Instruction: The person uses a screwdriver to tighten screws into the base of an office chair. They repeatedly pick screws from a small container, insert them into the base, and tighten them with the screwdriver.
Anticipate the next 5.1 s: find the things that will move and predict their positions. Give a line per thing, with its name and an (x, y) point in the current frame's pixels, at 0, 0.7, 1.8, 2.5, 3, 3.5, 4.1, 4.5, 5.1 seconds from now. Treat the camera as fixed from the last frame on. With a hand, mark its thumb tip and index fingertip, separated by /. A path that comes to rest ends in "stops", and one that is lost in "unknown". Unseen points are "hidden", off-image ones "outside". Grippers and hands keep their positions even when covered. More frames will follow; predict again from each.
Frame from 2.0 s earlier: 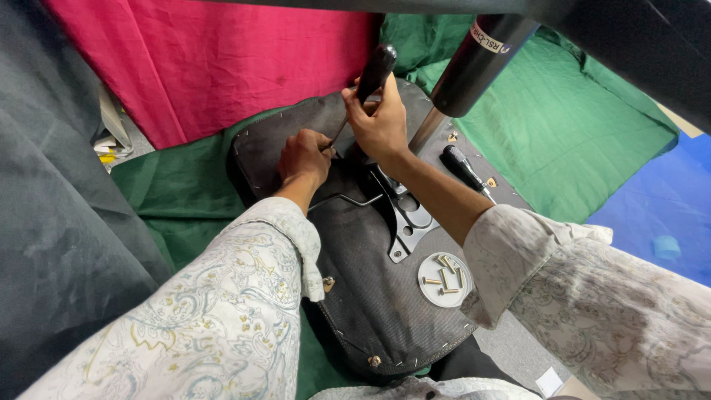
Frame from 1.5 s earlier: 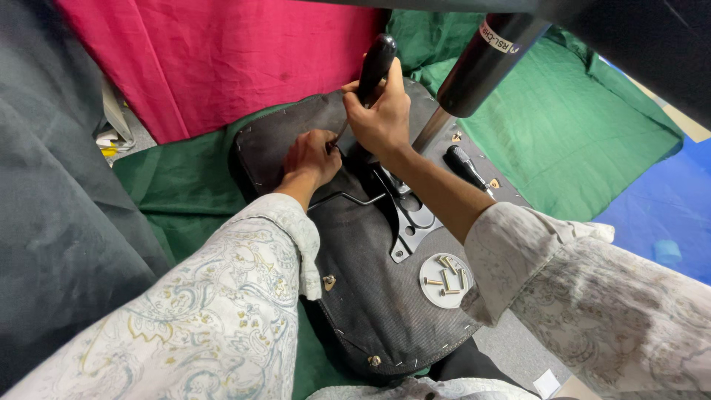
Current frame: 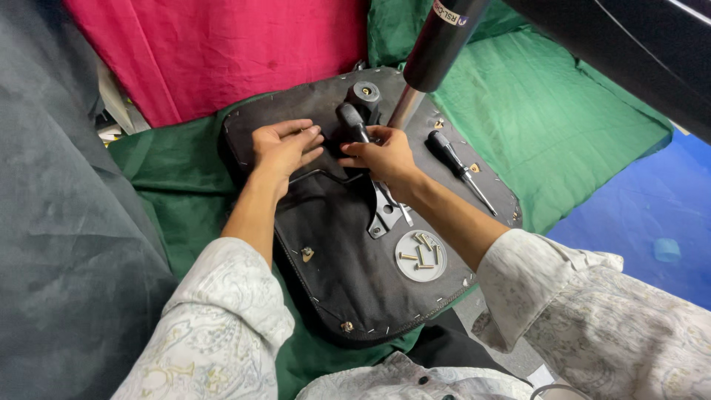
black-handled flathead screwdriver: (370, 150) (387, 175) (460, 217) (457, 219) (450, 220) (449, 222) (451, 219) (467, 177) (475, 177)
metal screw: hidden (345, 184) (436, 241) hidden hidden hidden hidden hidden hidden
left hand: (314, 129)/(313, 125) (321, 178)/(347, 168) (412, 259)/(395, 233) (437, 265)/(388, 250) (440, 268)/(393, 246) (442, 275)/(394, 251) (441, 264)/(386, 242) (459, 220)/(425, 194) (456, 233)/(426, 214)
right hand: (350, 149)/(352, 140) (365, 185)/(367, 170) (453, 241)/(435, 216) (449, 233)/(434, 219) (440, 229)/(425, 218) (443, 231)/(428, 222) (442, 228)/(427, 222) (455, 181)/(450, 180) (469, 190)/(459, 177)

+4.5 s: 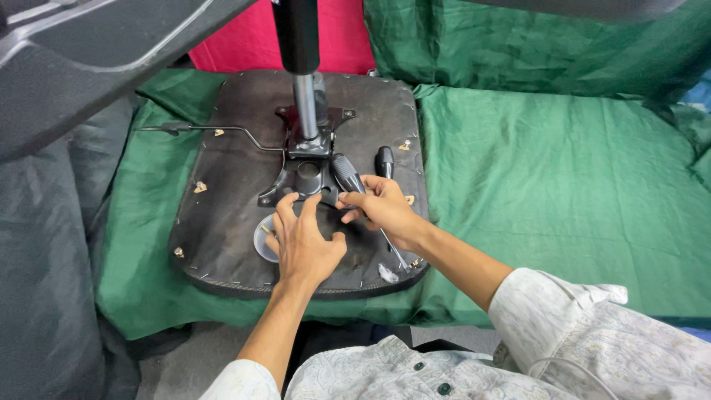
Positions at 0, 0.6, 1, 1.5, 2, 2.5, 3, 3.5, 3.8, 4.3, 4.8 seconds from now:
black-handled flathead screwdriver: (362, 200) (336, 184) (277, 181) (228, 191) (219, 208) (215, 210) (202, 214) (238, 195) (271, 172) (250, 195) (255, 189)
left hand: (339, 238)/(315, 196) (315, 242)/(296, 209) (229, 264)/(211, 230) (180, 273)/(175, 255) (175, 263)/(170, 251) (179, 260)/(177, 252) (186, 260)/(179, 252) (181, 260)/(168, 236) (201, 239)/(205, 233) (229, 235)/(223, 235) (243, 217)/(223, 209)
right hand: (343, 196)/(345, 194) (310, 193)/(313, 179) (222, 195)/(230, 179) (153, 209)/(175, 185) (151, 222)/(161, 192) (148, 224)/(155, 199) (128, 241)/(150, 209) (163, 208)/(193, 174) (214, 178)/(254, 165) (216, 202)/(232, 191) (266, 159)/(264, 152)

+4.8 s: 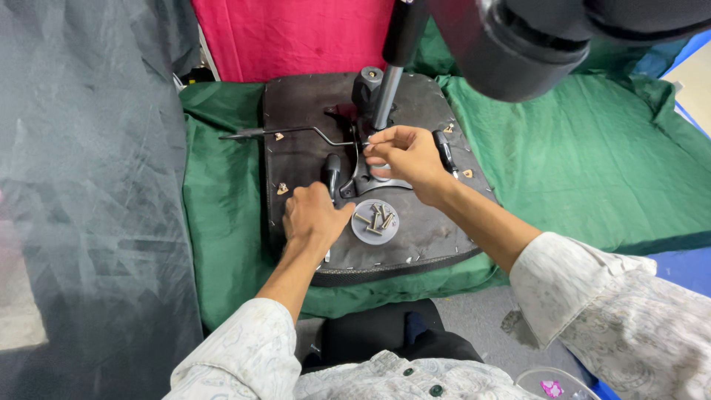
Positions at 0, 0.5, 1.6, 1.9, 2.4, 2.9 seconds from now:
wheeled chair base with gas lift and mounting plate: (402, 42) (402, 42) (433, 18) (439, 8) (436, 16) (448, 16)
left hand: (352, 208)/(325, 204) (439, 156)/(408, 133) (416, 101)/(392, 75) (411, 100)/(387, 73) (409, 106)/(387, 74) (418, 110)/(397, 77)
right hand: (378, 148)/(371, 142) (420, 110)/(418, 110) (395, 61)/(403, 34) (397, 36)/(406, 13) (394, 43)/(405, 9) (407, 45)/(419, 12)

